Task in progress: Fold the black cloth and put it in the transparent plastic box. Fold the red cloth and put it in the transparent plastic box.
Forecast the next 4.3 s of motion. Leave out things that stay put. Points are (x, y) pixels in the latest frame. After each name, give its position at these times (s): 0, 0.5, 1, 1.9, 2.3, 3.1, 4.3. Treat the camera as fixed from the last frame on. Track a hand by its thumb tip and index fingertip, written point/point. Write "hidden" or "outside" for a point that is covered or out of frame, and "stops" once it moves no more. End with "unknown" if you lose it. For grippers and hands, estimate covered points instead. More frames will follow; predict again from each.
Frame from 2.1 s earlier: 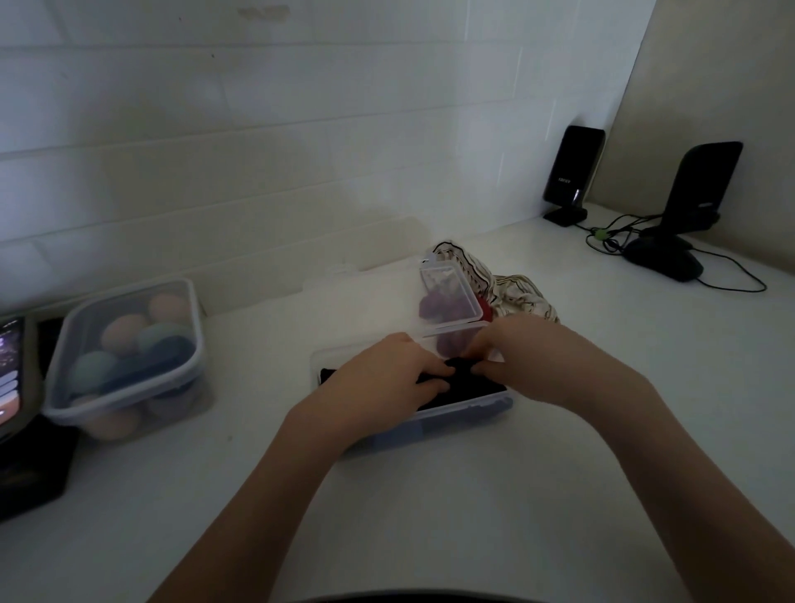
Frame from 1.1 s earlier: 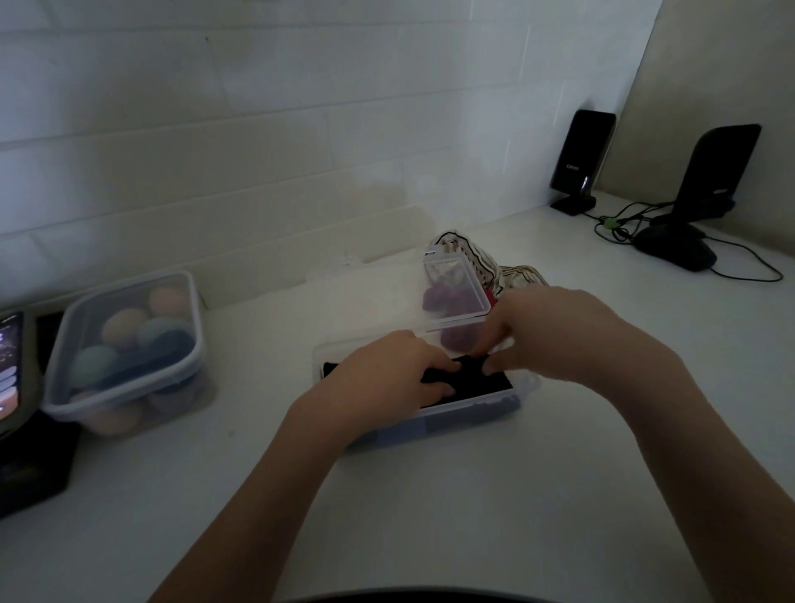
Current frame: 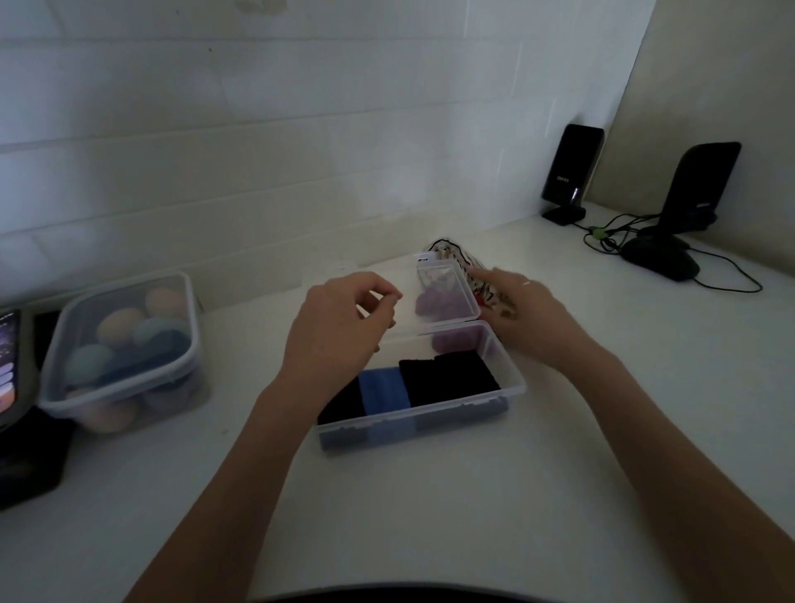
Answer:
red cloth: (452, 312) (488, 294) (438, 315) (431, 292) (414, 310) (359, 384) (366, 390)
left hand: (391, 292)/(404, 296) (392, 295)/(401, 299) (436, 306)/(438, 276) (418, 306)/(415, 262) (406, 339)/(425, 285) (350, 392)/(371, 357) (370, 408)/(359, 349)
right hand: (472, 310)/(468, 274) (488, 283)/(500, 292) (444, 254)/(431, 292) (431, 284)/(449, 263) (410, 302)/(424, 278) (367, 381)/(347, 362) (374, 416)/(351, 372)

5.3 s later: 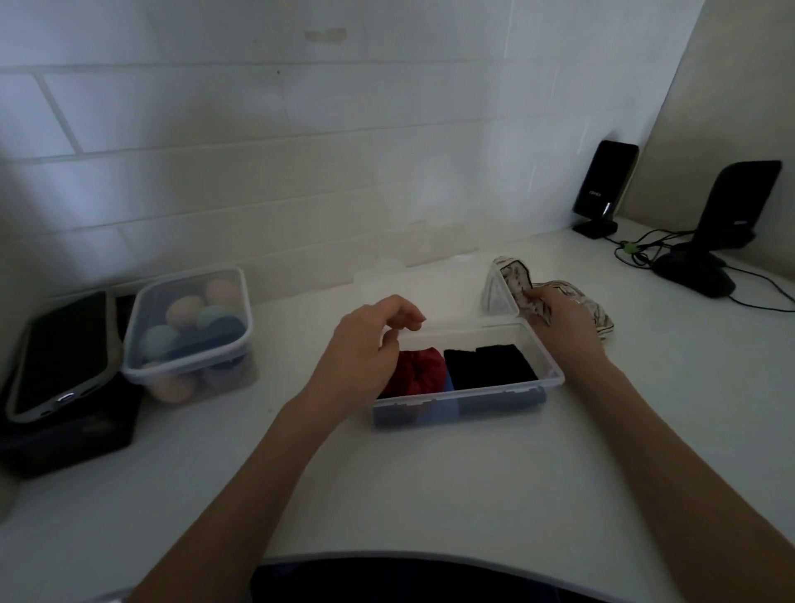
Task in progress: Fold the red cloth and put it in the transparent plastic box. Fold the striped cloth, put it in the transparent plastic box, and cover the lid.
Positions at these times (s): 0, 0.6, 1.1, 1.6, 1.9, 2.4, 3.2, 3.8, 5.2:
striped cloth: (554, 296) (514, 274) (458, 271) (469, 251) (472, 266) (487, 275) (517, 293) (501, 333) (498, 364)
left hand: (388, 331)/(422, 320) (506, 286)/(518, 266) (433, 242)/(475, 250) (425, 215)/(450, 190) (503, 267)/(481, 192) (483, 299)/(489, 289) (507, 325)/(519, 287) (472, 357)/(505, 315) (471, 400)/(477, 334)
right hand: (530, 314)/(526, 295) (520, 255)/(504, 241) (493, 305)/(512, 308) (502, 279)/(533, 311) (493, 279)/(491, 275) (547, 241)/(539, 245) (533, 266)/(557, 248) (526, 328)/(501, 303) (519, 378)/(507, 345)

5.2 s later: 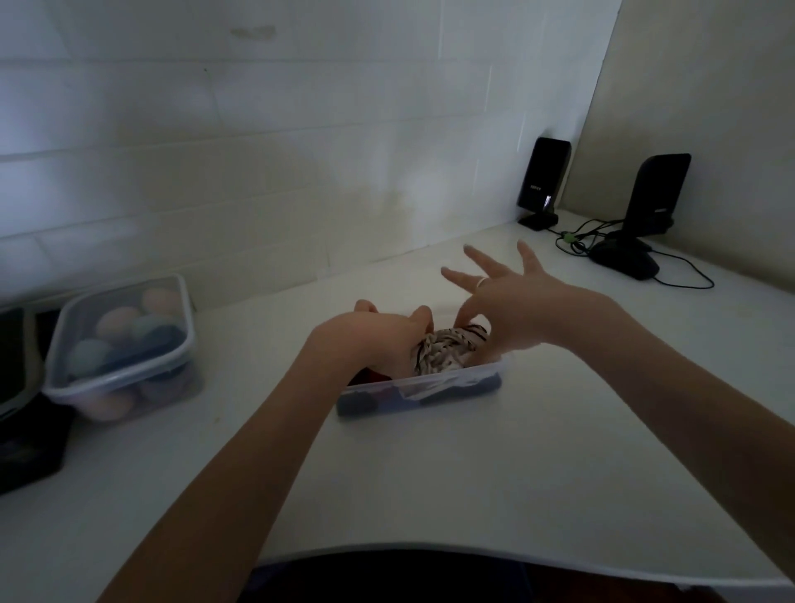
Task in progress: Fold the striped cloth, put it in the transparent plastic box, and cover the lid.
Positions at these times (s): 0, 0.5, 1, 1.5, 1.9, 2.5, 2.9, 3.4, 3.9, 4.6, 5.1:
left hand: (423, 391)/(426, 326) (425, 384)/(424, 329) (428, 340)/(439, 297) (423, 372)/(432, 333) (421, 374)/(429, 336) (396, 367)/(406, 356) (390, 347)/(392, 339) (311, 294)/(337, 300) (319, 295)/(344, 321) (362, 346)/(365, 324) (408, 390)/(404, 319)
right hand: (466, 366)/(455, 335) (489, 353)/(461, 313) (473, 341)/(454, 310) (487, 363)/(458, 333) (475, 372)/(456, 334) (422, 358)/(403, 331) (421, 345)/(406, 333) (491, 279)/(461, 287) (506, 281)/(484, 305) (466, 336)/(452, 308) (430, 384)/(428, 335)

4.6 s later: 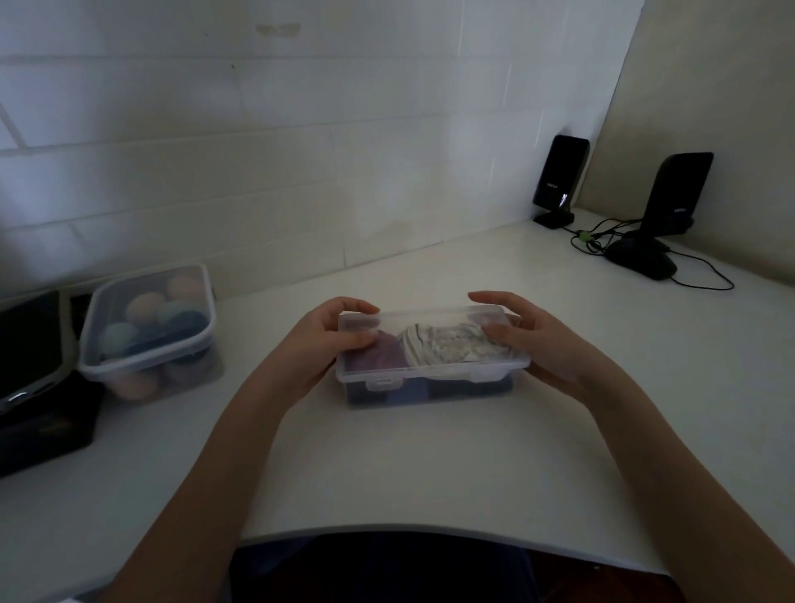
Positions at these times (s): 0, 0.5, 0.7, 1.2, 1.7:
transparent plastic box with hinged lid: (431, 359) (423, 361) (411, 350) (338, 310) (289, 282)
left hand: (376, 336)/(379, 314) (420, 379)/(418, 310) (404, 358)/(403, 300) (346, 321)/(318, 268) (303, 294)/(277, 253)
right hand: (478, 329)/(465, 302) (442, 374)/(440, 328) (436, 362)/(435, 327) (343, 288)/(339, 268) (295, 266)/(300, 254)

